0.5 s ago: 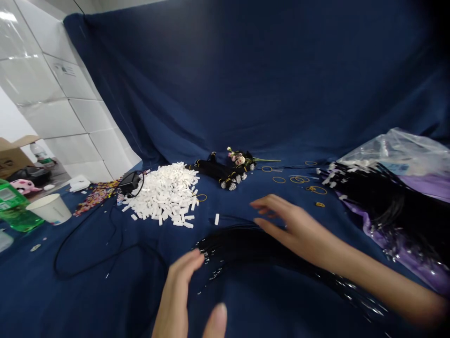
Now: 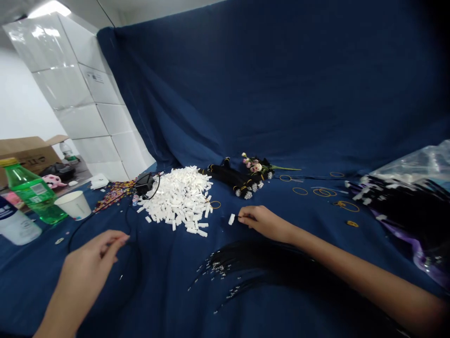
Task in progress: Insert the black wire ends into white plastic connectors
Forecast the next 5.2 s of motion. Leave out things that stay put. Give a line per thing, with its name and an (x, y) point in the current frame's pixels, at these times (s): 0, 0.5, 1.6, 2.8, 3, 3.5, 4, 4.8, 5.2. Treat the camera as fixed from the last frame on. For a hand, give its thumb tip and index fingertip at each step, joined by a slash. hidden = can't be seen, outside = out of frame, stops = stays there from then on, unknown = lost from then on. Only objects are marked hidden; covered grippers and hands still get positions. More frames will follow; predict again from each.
white plastic connector: (231, 219) hidden (212, 216) (231, 238) (232, 240) (248, 259) (255, 272) (255, 275) (257, 284)
thin black wire: hidden hidden hidden hidden (331, 291) (349, 296) (347, 303) (354, 307) (358, 312)
left hand: (127, 243)/(126, 244) (224, 210)/(221, 208) (217, 214)/(218, 211) (237, 239)/(233, 229) (240, 242)/(236, 232) (260, 261)/(252, 244) (266, 273)/(258, 255) (268, 278)/(259, 263) (270, 287)/(263, 282)
right hand: (236, 223)/(238, 219) (219, 214)/(218, 211) (244, 273)/(244, 283) (269, 273)/(264, 284) (274, 267)/(269, 278) (285, 269)/(280, 269) (282, 274)/(280, 277) (282, 278)/(279, 283) (279, 281)/(277, 289)

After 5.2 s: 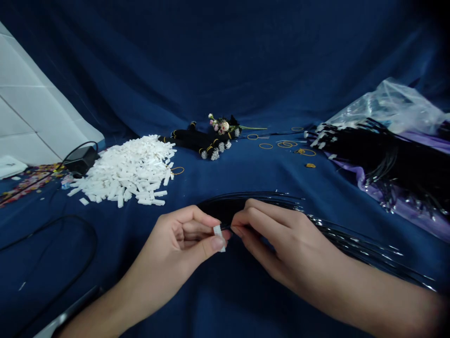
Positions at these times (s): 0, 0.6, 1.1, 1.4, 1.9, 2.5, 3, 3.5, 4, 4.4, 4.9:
white plastic connector: (219, 237) (199, 209) (200, 210) (200, 209) (208, 217) (210, 219) (214, 223) (197, 205) (190, 203) (194, 204) (197, 205)
thin black wire: hidden hidden hidden (305, 226) (317, 230) (318, 233) (321, 233) hidden hidden hidden hidden
thin black wire: hidden hidden hidden hidden hidden hidden hidden hidden hidden (296, 239) (301, 209)
left hand: (230, 235)/(221, 232) (208, 203)/(199, 202) (205, 208)/(198, 203) (205, 207)/(197, 199) (213, 213)/(203, 207) (219, 215)/(207, 210) (225, 223)/(216, 217) (209, 201)/(197, 200) (197, 199)/(189, 198) (196, 201)/(191, 197) (199, 202)/(193, 197)
right hand: (241, 226)/(239, 236) (226, 238)/(221, 243) (237, 236)/(233, 242) (245, 226)/(233, 234) (241, 219)/(236, 227) (247, 227)/(232, 225) (240, 230)/(229, 233) (240, 226)/(221, 223) (227, 251)/(210, 243) (226, 238)/(222, 248) (239, 211)/(233, 214)

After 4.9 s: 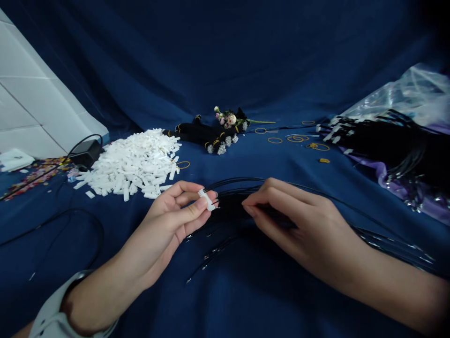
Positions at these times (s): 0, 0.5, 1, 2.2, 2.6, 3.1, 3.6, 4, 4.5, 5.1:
white plastic connector: (207, 200) (209, 202) (211, 203) (212, 206) (216, 211) (220, 218) (209, 209) (211, 211) (204, 205) (202, 203)
thin black wire: (327, 207) (330, 211) (330, 213) (334, 214) (343, 221) (341, 229) hidden hidden hidden hidden
thin black wire: hidden hidden hidden hidden hidden hidden hidden (320, 235) (316, 216) (316, 209)
left hand: (209, 197)/(203, 191) (214, 199)/(204, 193) (218, 199)/(208, 193) (222, 202)/(210, 197) (227, 205)/(216, 201) (234, 215)/(222, 209) (218, 205)/(210, 200) (221, 207)/(210, 199) (209, 200)/(204, 193) (206, 198)/(201, 192)
right hand: (253, 207)/(246, 210) (254, 203)/(250, 210) (256, 206)/(250, 213) (256, 214)/(249, 221) (251, 217)/(247, 221) (242, 227)/(242, 241) (236, 251)/(230, 253) (242, 231)/(238, 242) (249, 214)/(240, 219) (258, 202)/(253, 212)

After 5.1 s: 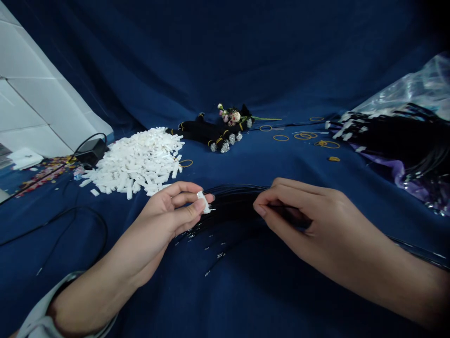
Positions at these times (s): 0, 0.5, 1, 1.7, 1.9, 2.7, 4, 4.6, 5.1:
white plastic connector: (204, 202) (207, 205) (218, 217) (155, 163) (148, 155) (186, 179) (216, 209) (223, 220) (224, 223)
thin black wire: (327, 209) (328, 212) (342, 229) hidden hidden hidden hidden hidden hidden
thin black wire: hidden hidden hidden hidden hidden hidden (387, 208) (377, 221) (378, 227)
left hand: (208, 196)/(203, 190) (213, 201)/(205, 193) (227, 208)/(221, 203) (178, 164)/(154, 157) (169, 153)/(143, 154) (196, 175)/(191, 176) (227, 207)/(222, 202) (234, 219)/(228, 213) (235, 223)/(230, 216)
right hand: (263, 201)/(257, 211) (265, 202)/(258, 212) (244, 226)/(240, 234) (272, 208)/(271, 215) (288, 177)/(274, 181) unknown

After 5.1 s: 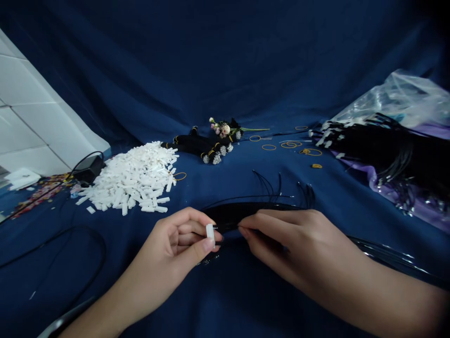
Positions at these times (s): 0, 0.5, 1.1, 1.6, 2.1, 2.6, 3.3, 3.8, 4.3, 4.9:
white plastic connector: (210, 236) (214, 240) (218, 237) (201, 219) (205, 225) (211, 235) (216, 241) (218, 247) (220, 253) (211, 234)
thin black wire: hidden hidden hidden hidden (312, 242) (325, 232) (324, 234) (324, 242) (331, 244) (336, 228)
left hand: (220, 235)/(216, 229) (224, 240)/(219, 233) (226, 237)/(222, 230) (210, 218)/(204, 213) (213, 224)/(209, 219) (220, 232)/(215, 227) (225, 241)/(222, 236) (228, 248)/(225, 245) (232, 255)/(226, 251) (220, 230)/(214, 229)
right hand: (247, 229)/(236, 234) (244, 237)/(241, 244) (247, 238)/(242, 244) (235, 253)/(236, 259) (236, 253)/(236, 256) (239, 228)/(236, 234) (249, 235)/(240, 240) (248, 242)/(248, 257) (248, 239)/(238, 257) (261, 214)/(255, 229)

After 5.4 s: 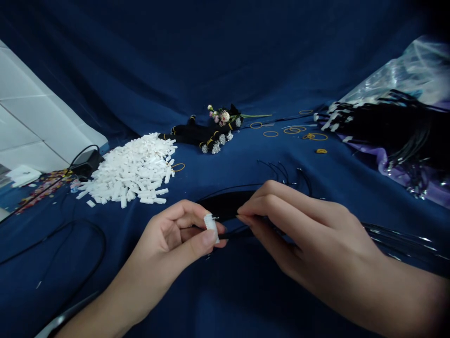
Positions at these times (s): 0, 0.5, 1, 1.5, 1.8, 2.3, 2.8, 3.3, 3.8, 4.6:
white plastic connector: (212, 226) (213, 227) (218, 239) (195, 205) (198, 210) (202, 215) (206, 221) (210, 225) (201, 213) (202, 215)
thin black wire: hidden hidden hidden hidden (308, 230) (321, 211) (322, 214) (324, 215) hidden hidden
left hand: (223, 224)/(216, 224) (223, 227)/(217, 226) (227, 237)/(221, 238) (203, 203)/(196, 205) (205, 207)/(201, 210) (212, 214)/(204, 214) (217, 221)/(208, 217) (220, 224)/(213, 224) (212, 214)/(205, 212) (210, 213)/(203, 211)
right hand: (254, 215)/(248, 224) (258, 218)/(246, 225) (249, 225)/(243, 233) (234, 251)/(231, 255) (233, 241)/(230, 247) (242, 209)/(239, 216) (242, 211)/(238, 219) (241, 215)/(240, 225) (239, 238)/(229, 235) (245, 237)/(248, 244)

